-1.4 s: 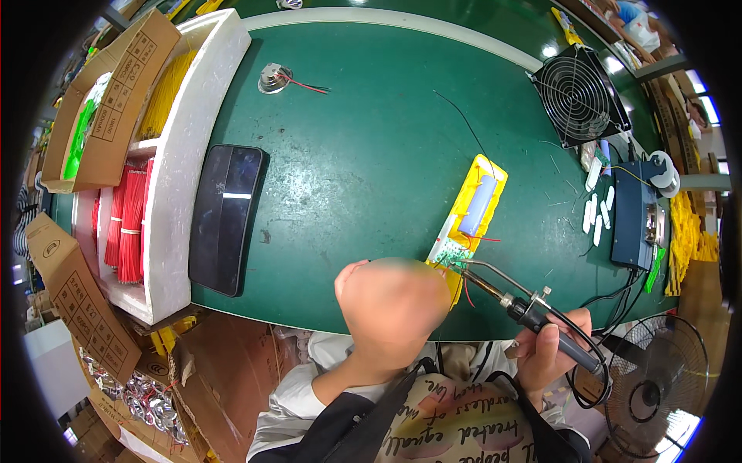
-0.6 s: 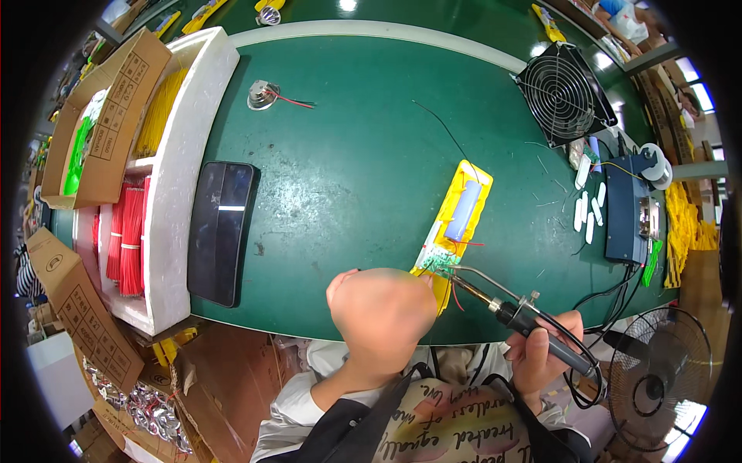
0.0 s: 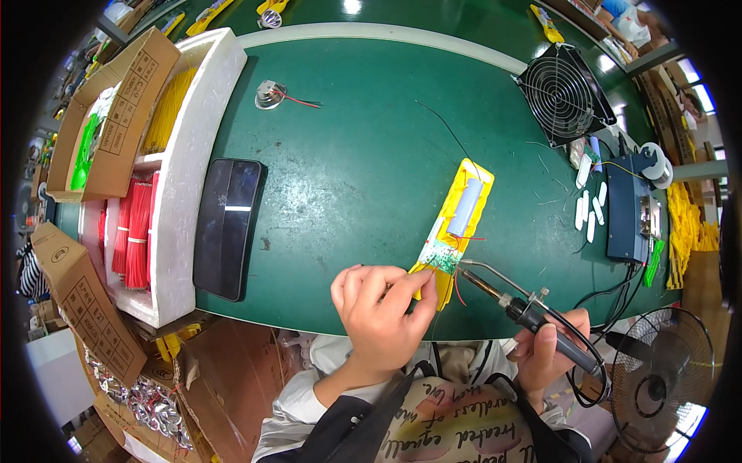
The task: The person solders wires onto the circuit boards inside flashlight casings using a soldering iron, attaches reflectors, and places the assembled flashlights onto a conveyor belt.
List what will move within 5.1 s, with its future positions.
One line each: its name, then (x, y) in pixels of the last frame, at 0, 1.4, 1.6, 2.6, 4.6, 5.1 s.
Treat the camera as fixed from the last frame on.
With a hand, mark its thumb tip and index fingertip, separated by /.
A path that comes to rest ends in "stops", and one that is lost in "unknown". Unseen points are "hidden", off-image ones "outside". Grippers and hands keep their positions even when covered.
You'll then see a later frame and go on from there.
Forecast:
soldering iron with solder feed tube: (531, 317) (592, 318) (578, 313) (585, 327) (531, 311) (529, 309)
yellow flashlight casing with battery and circuit board: (453, 233) (433, 290) (421, 287) (419, 283) hidden (413, 282)
silver reflector with wires: hidden (462, 192) (465, 242) stops
left hand: (422, 282)/(423, 278) (418, 277)/(450, 282) (388, 283)/(402, 238) (408, 305)/(410, 299) unknown
right hand: (550, 328)/(553, 320) (603, 321)/(599, 324) (587, 314)/(589, 319) (605, 334)/(601, 328) (541, 312)/(555, 308) (543, 307)/(556, 304)

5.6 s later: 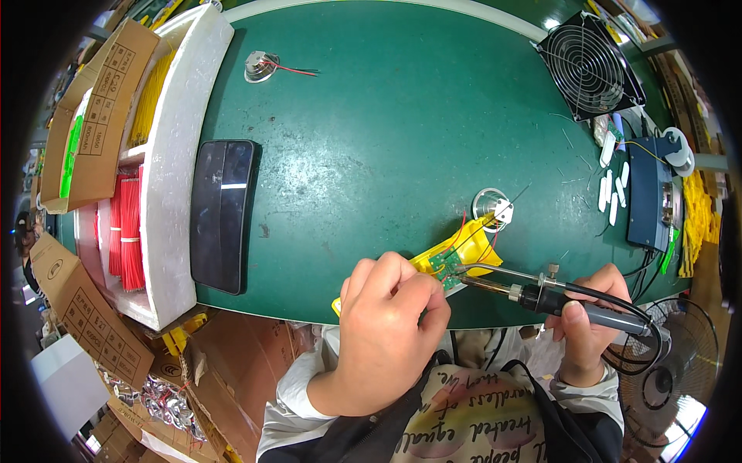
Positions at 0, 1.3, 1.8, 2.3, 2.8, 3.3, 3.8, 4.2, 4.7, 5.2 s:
soldering iron with solder feed tube: (552, 301) (606, 294) (600, 289) (605, 303) (548, 321) (538, 317) (536, 318) stops
yellow flashlight casing with battery and circuit board: (428, 266) (395, 277) stops
left hand: (425, 297)/(432, 294) (325, 289)/(317, 284) (335, 352)/(351, 338) (383, 306)/(381, 300) (389, 311)/(395, 301) (389, 314)/(398, 302) (390, 307)/(394, 300) (390, 305)/(394, 297) (391, 305)/(395, 297) (395, 302)/(397, 297)
right hand: (568, 301)/(579, 296) (615, 294)/(615, 301) (606, 284)/(607, 291) (616, 305)/(617, 309) (560, 332)/(576, 312) (544, 327)/(563, 310) (542, 326)/(562, 311) (545, 328)/(563, 311) (542, 321)/(566, 304) (538, 323)/(567, 306)

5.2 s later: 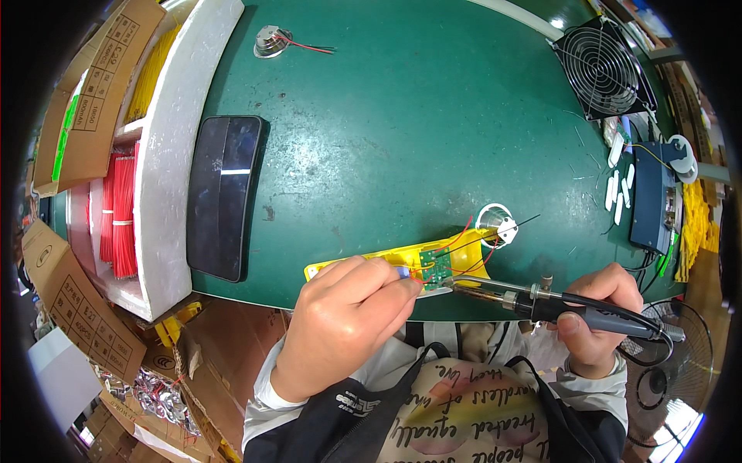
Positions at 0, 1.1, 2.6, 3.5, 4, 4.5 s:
soldering iron with solder feed tube: (547, 308) (560, 310) (547, 323) stops
right hand: (554, 317)/(580, 301) (570, 319)/(590, 302) (544, 328)/(573, 325) (543, 336)/(576, 327) (541, 338)/(579, 329) (539, 334)/(576, 334)

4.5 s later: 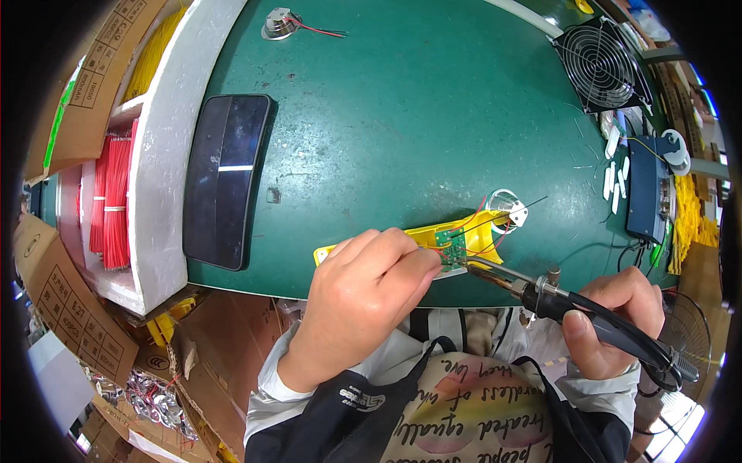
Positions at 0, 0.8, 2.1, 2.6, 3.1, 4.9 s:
soldering iron with solder feed tube: (560, 304) (558, 306) (567, 296) (563, 291) (561, 292) (610, 248)
yellow flashlight casing with battery and circuit board: (415, 243) (415, 243) (415, 243) (415, 243) (415, 243) outside
silver reflector with wires: (507, 211) (507, 211) (507, 211) (507, 211) (507, 211) outside
left hand: (425, 271)/(427, 262) (425, 270)/(427, 260) (422, 272)/(426, 263) (421, 270)/(426, 263) (421, 270)/(425, 263) outside
right hand: (558, 311)/(592, 309) (558, 315)/(591, 309) (578, 299)/(595, 291) (577, 295)/(593, 288) (576, 297)/(593, 289) (622, 253)/(618, 257)

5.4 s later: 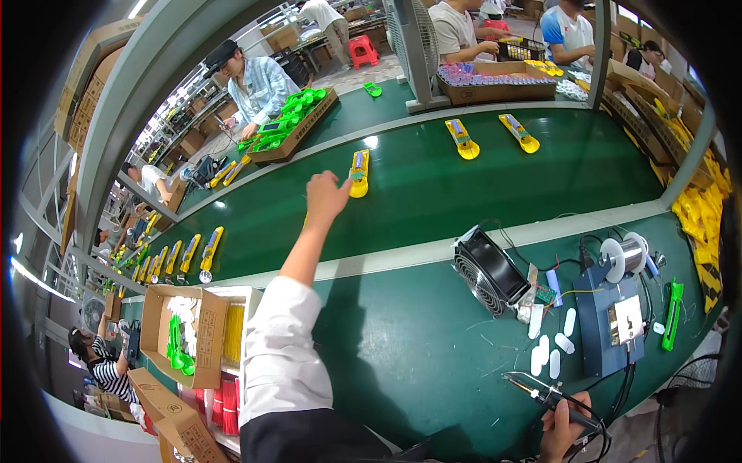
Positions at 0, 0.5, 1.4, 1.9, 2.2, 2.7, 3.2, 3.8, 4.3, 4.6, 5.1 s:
soldering iron with solder feed tube: (556, 400) (569, 409) (551, 436) (550, 439) (542, 441) (527, 442) outside (459, 452) stops
yellow flashlight casing with battery and circuit board: (359, 172) (374, 217) (404, 408) stops
left hand: (352, 181)/(332, 180) (367, 227)/(361, 235) (316, 327)/(314, 321) (310, 329)/(308, 326) (363, 418)/(359, 416) (381, 433)/(377, 431) (392, 429)/(387, 426) stops
right hand: (561, 400)/(566, 403) (577, 408)/(574, 415) (565, 437)/(563, 439) (563, 438)/(561, 442) (549, 439)/(553, 443) (533, 442)/(541, 444) outside outside/(479, 450) outside/(477, 450) (453, 462)/(475, 451) outside/(481, 456)

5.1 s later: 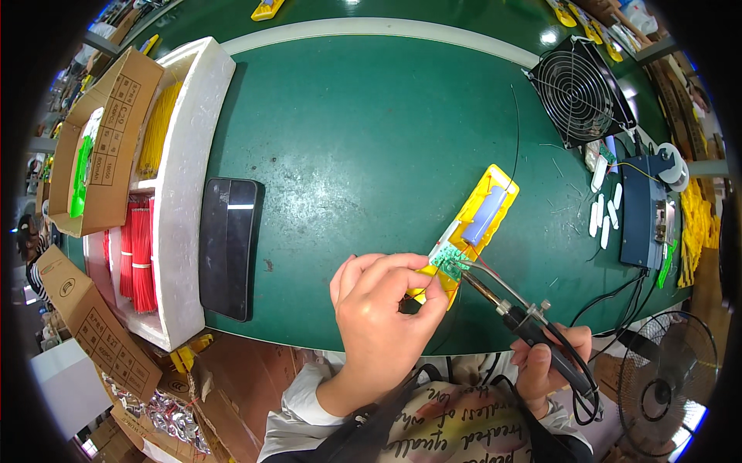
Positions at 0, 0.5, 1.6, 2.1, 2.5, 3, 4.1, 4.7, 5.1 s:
soldering iron with solder feed tube: (532, 329) (569, 341) (542, 361) (529, 344) (529, 342) (529, 341) (585, 329) (603, 295) (606, 282)
yellow flashlight casing with battery and circuit board: (466, 233) (466, 233) (466, 233) (466, 233) (466, 233) (466, 233) (469, 217) outside outside
silver reflector with wires: (409, 304) hidden hidden hidden hidden hidden hidden (322, 13) (322, 13)
left hand: (424, 284)/(421, 284) (421, 281)/(418, 276) (420, 300)/(420, 295) (423, 301)/(424, 302) (423, 301)/(422, 302) (424, 300)/(423, 303) (439, 247)/(419, 216) outside outside
right hand: (533, 351)/(554, 333) (575, 349)/(581, 343) (543, 384)/(567, 367) (535, 363)/(555, 344) (538, 360)/(557, 342) (542, 358)/(557, 343) (596, 336)/(591, 335) (613, 304)/(606, 306) (621, 293)/(610, 301)

